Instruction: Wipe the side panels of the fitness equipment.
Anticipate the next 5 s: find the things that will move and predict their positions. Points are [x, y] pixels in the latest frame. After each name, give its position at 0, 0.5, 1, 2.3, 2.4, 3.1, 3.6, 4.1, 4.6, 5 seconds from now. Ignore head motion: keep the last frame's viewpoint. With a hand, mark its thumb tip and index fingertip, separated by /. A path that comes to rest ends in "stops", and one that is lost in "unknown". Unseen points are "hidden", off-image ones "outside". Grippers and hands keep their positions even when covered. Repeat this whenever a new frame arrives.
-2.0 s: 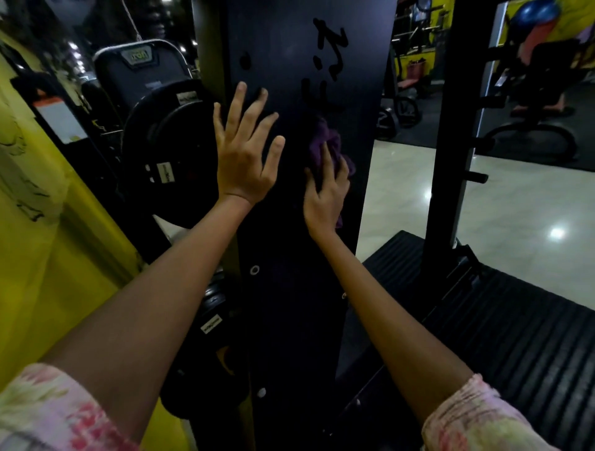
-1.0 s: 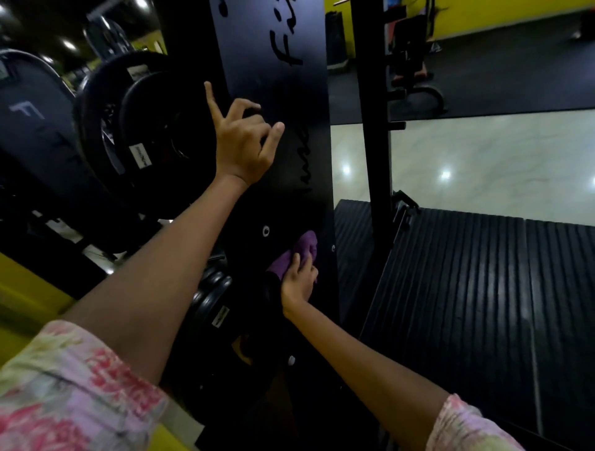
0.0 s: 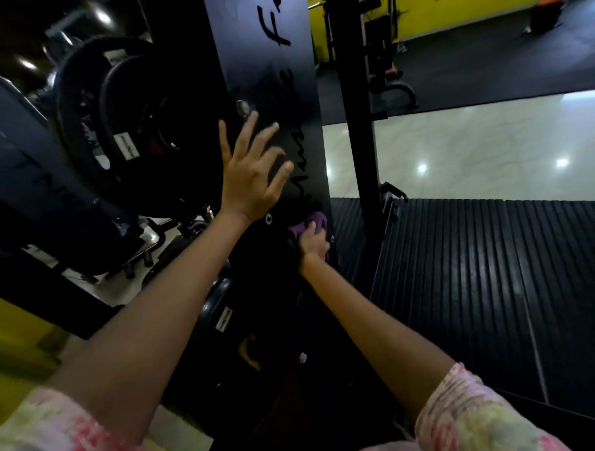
purple cleaning cloth: [311, 229] [330, 257] [327, 195] [296, 245] [297, 250] [315, 293] [322, 282] [321, 264] [333, 294] [333, 230]
left hand: [285, 153]/[276, 153] [291, 208]/[285, 214] [291, 208]/[285, 216] [289, 209]/[280, 215] [289, 209]/[280, 215] [289, 209]/[281, 216] [289, 209]/[281, 218] [300, 261]/[296, 261] [304, 276]/[300, 276] [305, 280]/[301, 281]
right hand: [312, 225]/[317, 231] [326, 255]/[332, 257] [322, 198]/[331, 191] [290, 255]/[304, 248] [287, 260]/[302, 249] [304, 294]/[314, 293] [312, 289]/[324, 281] [309, 274]/[317, 265] [319, 299]/[324, 295] [325, 241]/[333, 233]

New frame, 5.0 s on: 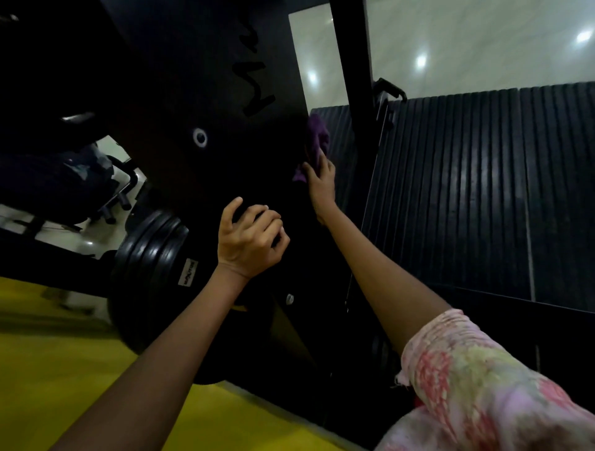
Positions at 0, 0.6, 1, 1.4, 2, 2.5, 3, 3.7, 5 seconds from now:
purple cleaning cloth: [313, 147] [316, 288] [299, 256] [303, 273] [315, 248] [332, 223] [336, 230] [329, 317] [345, 260]
left hand: [278, 219]/[274, 220] [277, 220]/[272, 220] [278, 222]/[270, 224] [280, 226]/[272, 227] [317, 183]/[316, 154] [330, 194]/[324, 161] [329, 209]/[326, 190] [337, 218]/[324, 207] [339, 272]/[341, 242]
right hand: [304, 162]/[314, 150] [305, 290]/[315, 286] [289, 261]/[300, 251] [289, 282]/[300, 272] [301, 259]/[309, 249] [323, 232]/[331, 226] [330, 240]/[334, 235] [326, 312]/[328, 315] [340, 263]/[343, 261]

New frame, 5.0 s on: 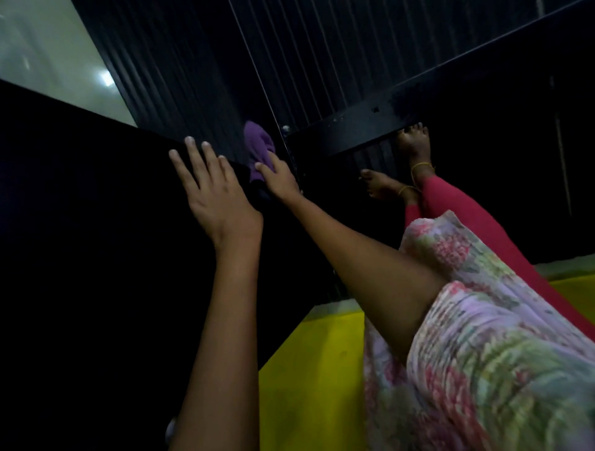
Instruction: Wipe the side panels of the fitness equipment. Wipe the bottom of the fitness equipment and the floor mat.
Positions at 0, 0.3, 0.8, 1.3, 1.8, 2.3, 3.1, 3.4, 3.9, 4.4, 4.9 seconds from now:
purple cleaning cloth: [259, 152] [316, 248] [263, 155] [326, 269] [278, 165] [308, 238] [293, 215] [241, 177] [136, 124] [98, 208] hidden
left hand: [259, 200]/[222, 145] [265, 206]/[231, 151] [269, 208]/[245, 161] [268, 206]/[245, 168] [269, 202]/[243, 161] [271, 199]/[245, 161] [247, 197]/[231, 155] [225, 192]/[192, 143] [164, 214]/[99, 168] [43, 256]/[93, 215] unknown
right hand: [255, 165]/[258, 154] [312, 253]/[314, 247] [265, 174]/[269, 161] [322, 251]/[324, 258] [277, 175]/[282, 163] [297, 232]/[305, 231] [282, 225]/[288, 213] [243, 207]/[245, 177] [166, 185]/[159, 137] [143, 260]/[123, 184] unknown

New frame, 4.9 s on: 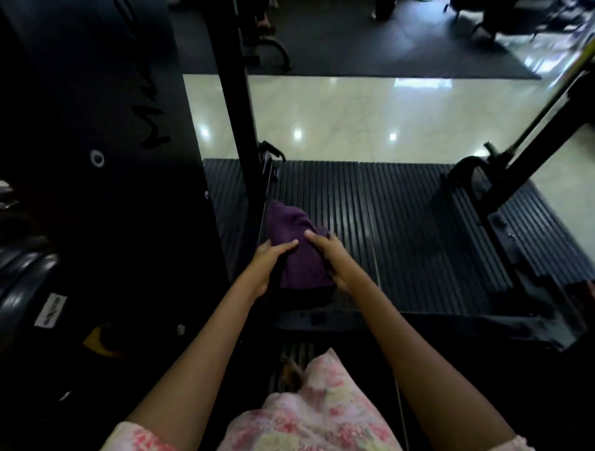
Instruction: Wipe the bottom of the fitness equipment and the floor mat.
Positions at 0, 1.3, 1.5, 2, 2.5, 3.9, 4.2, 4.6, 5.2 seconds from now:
purple cleaning cloth: [297, 251] [320, 117] [311, 105] [275, 57] [247, 44] outside outside outside outside
left hand: [300, 243]/[297, 237] [297, 87]/[300, 90] [286, 76]/[290, 75] [247, 40]/[252, 40] [214, 28]/[220, 24] outside outside outside outside
right hand: [302, 236]/[309, 232] [320, 88]/[319, 88] [310, 80]/[309, 80] [276, 41]/[268, 38] [238, 24]/[234, 24] outside outside outside outside

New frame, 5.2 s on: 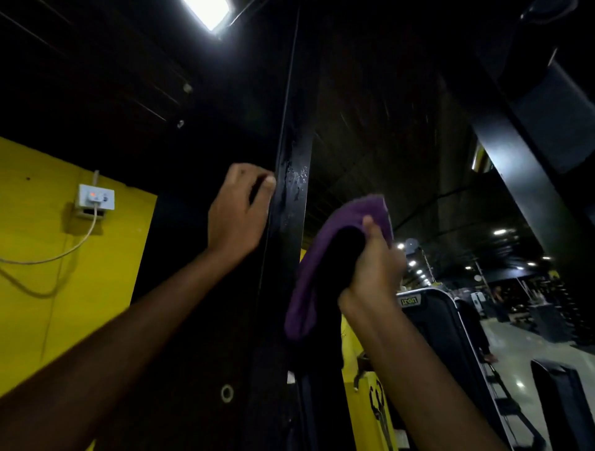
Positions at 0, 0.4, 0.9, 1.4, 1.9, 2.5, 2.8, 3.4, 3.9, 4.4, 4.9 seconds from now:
purple cleaning cloth: [333, 265] [314, 189] [302, 170] [302, 124] [301, 75] [295, 95] [319, 82] [305, 126] [308, 168] [304, 195] [300, 229]
left hand: [269, 174]/[271, 172] [258, 188]/[254, 161] [257, 186]/[253, 159] [265, 136]/[254, 123] [273, 136]/[261, 114] [274, 137]/[260, 116] [276, 136]/[261, 116] [261, 165]/[260, 143] [255, 187]/[253, 162] [248, 216]/[249, 191] [243, 221]/[248, 194]
right hand: [359, 218]/[360, 221] [286, 166]/[297, 155] [282, 165]/[297, 139] [297, 117]/[308, 103] [299, 75]/[304, 63] [291, 92]/[297, 75] [314, 77]/[311, 81] [302, 122]/[311, 112] [304, 162]/[312, 155] [298, 193]/[308, 181] [292, 231]/[303, 221]

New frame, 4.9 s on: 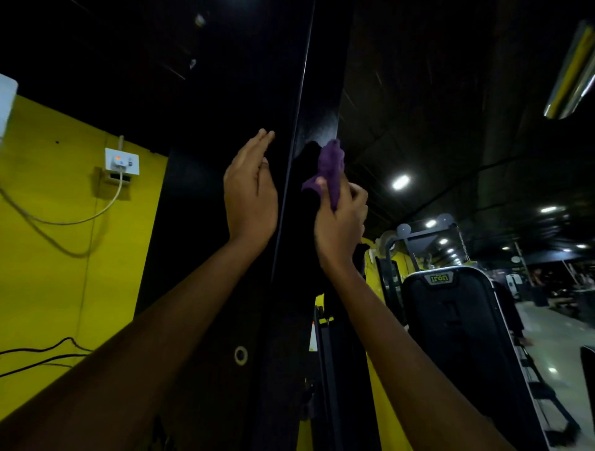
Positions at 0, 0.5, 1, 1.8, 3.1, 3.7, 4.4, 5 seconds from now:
purple cleaning cloth: [328, 179] [310, 237] [281, 313] [299, 354] outside outside outside outside
left hand: [260, 163]/[267, 132] [271, 139]/[267, 126] [303, 203]/[307, 191] [301, 218]/[306, 174] [284, 278]/[300, 238] [268, 344]/[299, 314] [273, 380]/[301, 362] [283, 394]/[292, 395]
right hand: [318, 179]/[331, 170] [295, 243]/[318, 218] [265, 322]/[295, 276] [283, 357]/[312, 329] [280, 450]/[289, 430] outside outside outside

